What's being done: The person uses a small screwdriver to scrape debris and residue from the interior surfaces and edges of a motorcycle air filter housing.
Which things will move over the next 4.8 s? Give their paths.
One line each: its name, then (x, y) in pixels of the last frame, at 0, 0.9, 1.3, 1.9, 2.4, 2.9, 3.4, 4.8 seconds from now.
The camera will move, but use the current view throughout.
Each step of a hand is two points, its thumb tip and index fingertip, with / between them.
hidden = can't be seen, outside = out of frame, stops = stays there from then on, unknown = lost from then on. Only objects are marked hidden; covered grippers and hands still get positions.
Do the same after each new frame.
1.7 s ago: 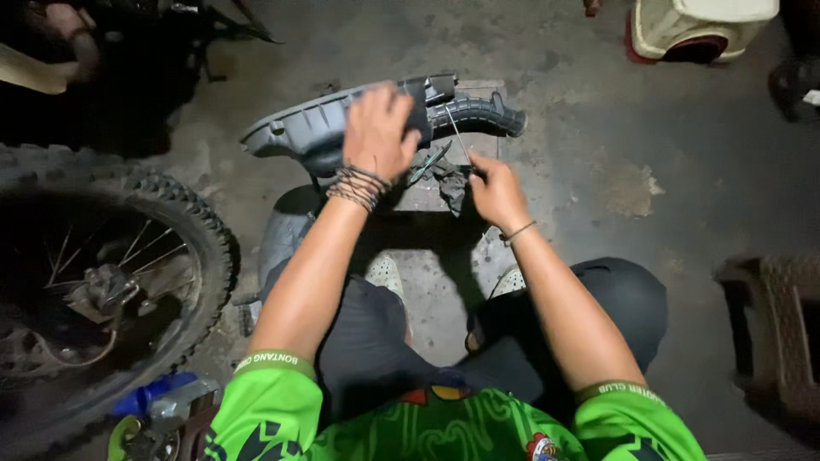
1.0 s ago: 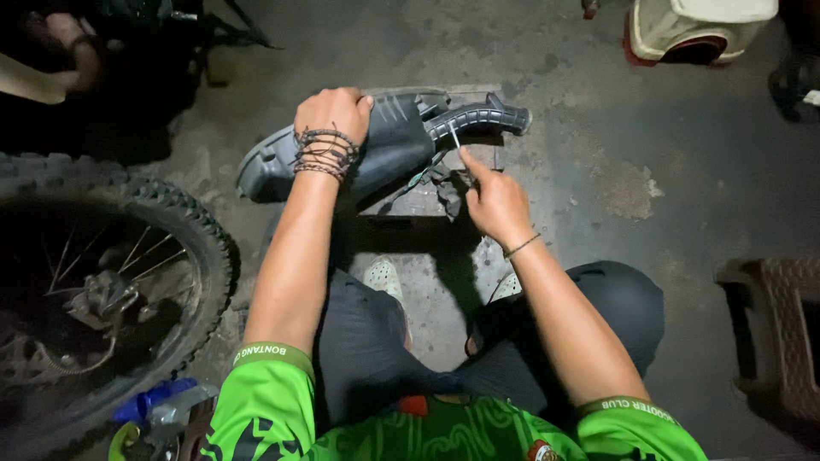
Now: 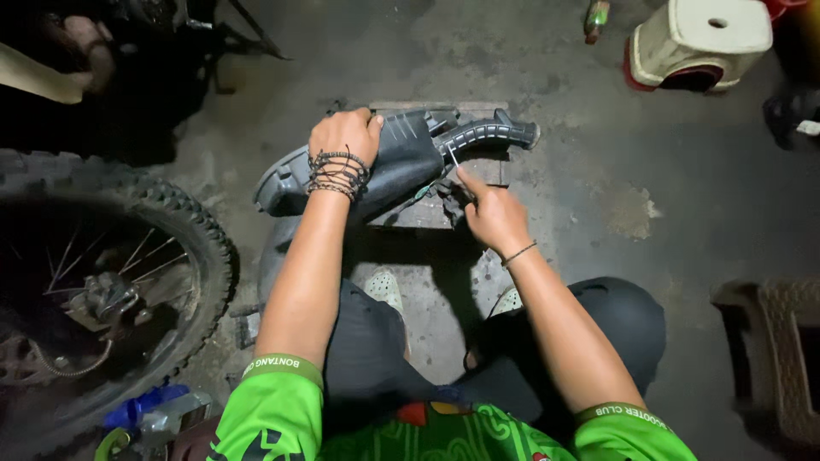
left hand: (379, 120)/(368, 125) (379, 121)/(373, 126) (382, 122)/(369, 124) (380, 128)/(372, 125) (383, 130)/(372, 125) (396, 137)/(373, 124) (412, 162)/(375, 113) (408, 176)/(373, 104)

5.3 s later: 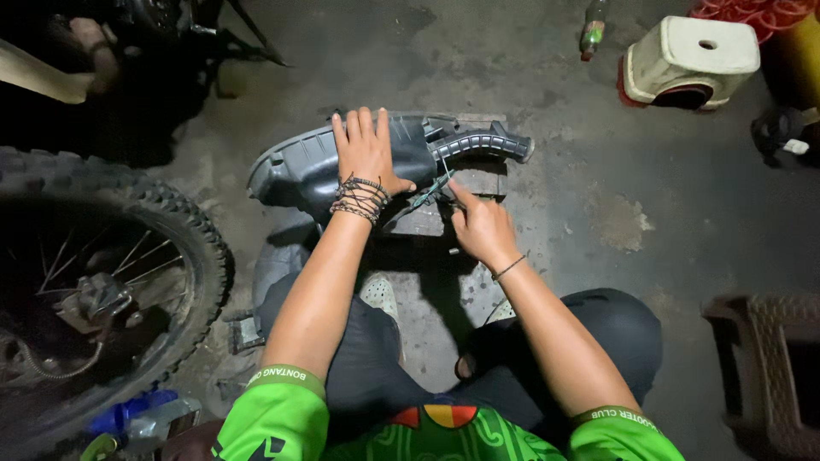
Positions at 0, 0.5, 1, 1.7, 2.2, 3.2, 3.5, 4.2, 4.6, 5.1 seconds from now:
black plastic air filter housing with hose: (382, 161) (383, 161) (383, 160) (381, 162) (382, 160) (382, 162) (382, 162) (382, 166) (385, 171) (384, 179)
left hand: (410, 188)/(380, 113) (410, 188)/(381, 114) (412, 188)/(381, 115) (411, 189)/(381, 114) (410, 183)/(380, 110) (411, 187)/(381, 114) (412, 190)/(382, 113) (415, 191)/(389, 117) (414, 182)/(397, 124) (413, 187)/(410, 139)

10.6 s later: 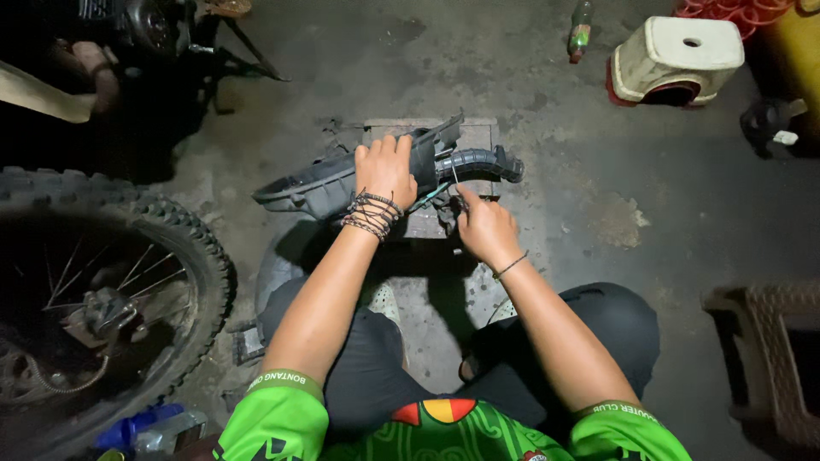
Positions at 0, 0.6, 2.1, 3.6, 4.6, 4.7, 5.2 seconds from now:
teal toothbrush: (432, 196) (432, 196) (430, 196) (452, 186) (450, 189) (455, 181) (452, 181)
left hand: (408, 176)/(406, 142) (408, 176)/(407, 140) (390, 167)/(382, 140) (393, 175)/(384, 133) stops
right hand: (465, 216)/(459, 191) (461, 216)/(457, 190) (435, 210)/(431, 201) (468, 222)/(451, 186) (463, 224)/(450, 193) (469, 214)/(456, 183) (465, 213)/(451, 183)

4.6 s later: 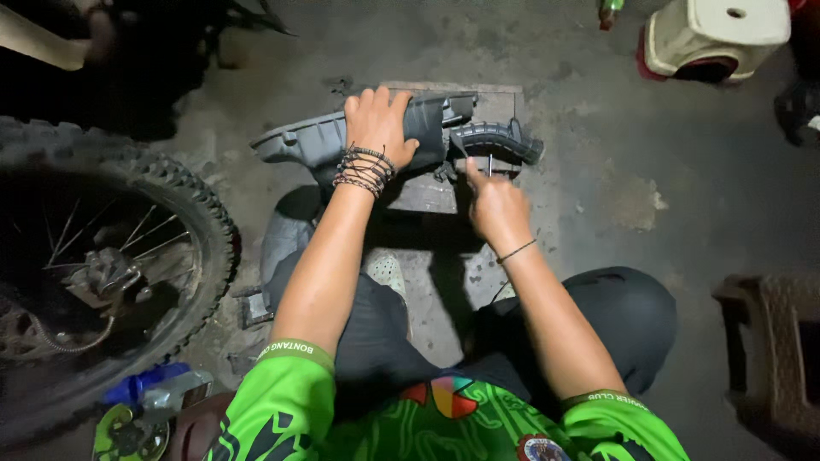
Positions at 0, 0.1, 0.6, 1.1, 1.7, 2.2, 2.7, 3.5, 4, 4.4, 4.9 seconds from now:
right hand: (482, 200)/(469, 165) (489, 190)/(477, 156) (484, 189)/(472, 155) (487, 199)/(471, 154) (485, 198)/(473, 164) (492, 183)/(477, 150) (492, 197)/(478, 160) (484, 195)/(472, 158) (471, 190)/(471, 154) (471, 193)/(470, 154) (475, 186)/(471, 153)

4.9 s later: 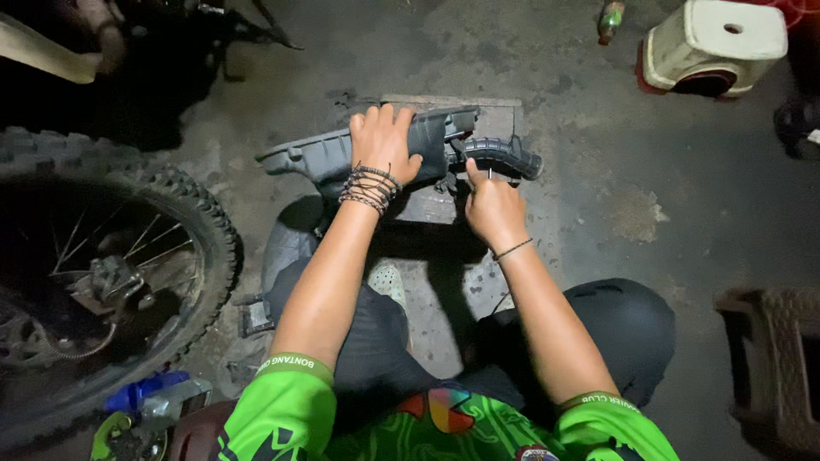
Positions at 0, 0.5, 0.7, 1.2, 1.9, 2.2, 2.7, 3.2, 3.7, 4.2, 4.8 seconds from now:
black plastic air filter housing with hose: (389, 151) (389, 150) (388, 150) (390, 146) (392, 141) (393, 137) (394, 132) (386, 123) stops
teal toothbrush: (470, 164) (457, 173) (480, 167) (504, 159) (490, 162) (489, 157) (488, 161) (472, 146) (463, 135) (455, 121) (463, 125)
left hand: (417, 159)/(408, 115) (416, 157)/(409, 114) (416, 157)/(409, 113) (420, 154)/(411, 99) (416, 136)/(404, 85) (414, 124)/(401, 74) (418, 124)/(395, 92) (414, 167)/(392, 81) (407, 162)/(389, 79) stops
right hand: (475, 199)/(471, 166) (458, 215)/(456, 176) (477, 207)/(479, 167) (505, 188)/(503, 154) (503, 193)/(490, 161) (499, 193)/(489, 156) (498, 198)/(494, 152) (483, 191)/(474, 146) (479, 177)/(461, 135) (472, 163)/(455, 120) (478, 170)/(462, 125)

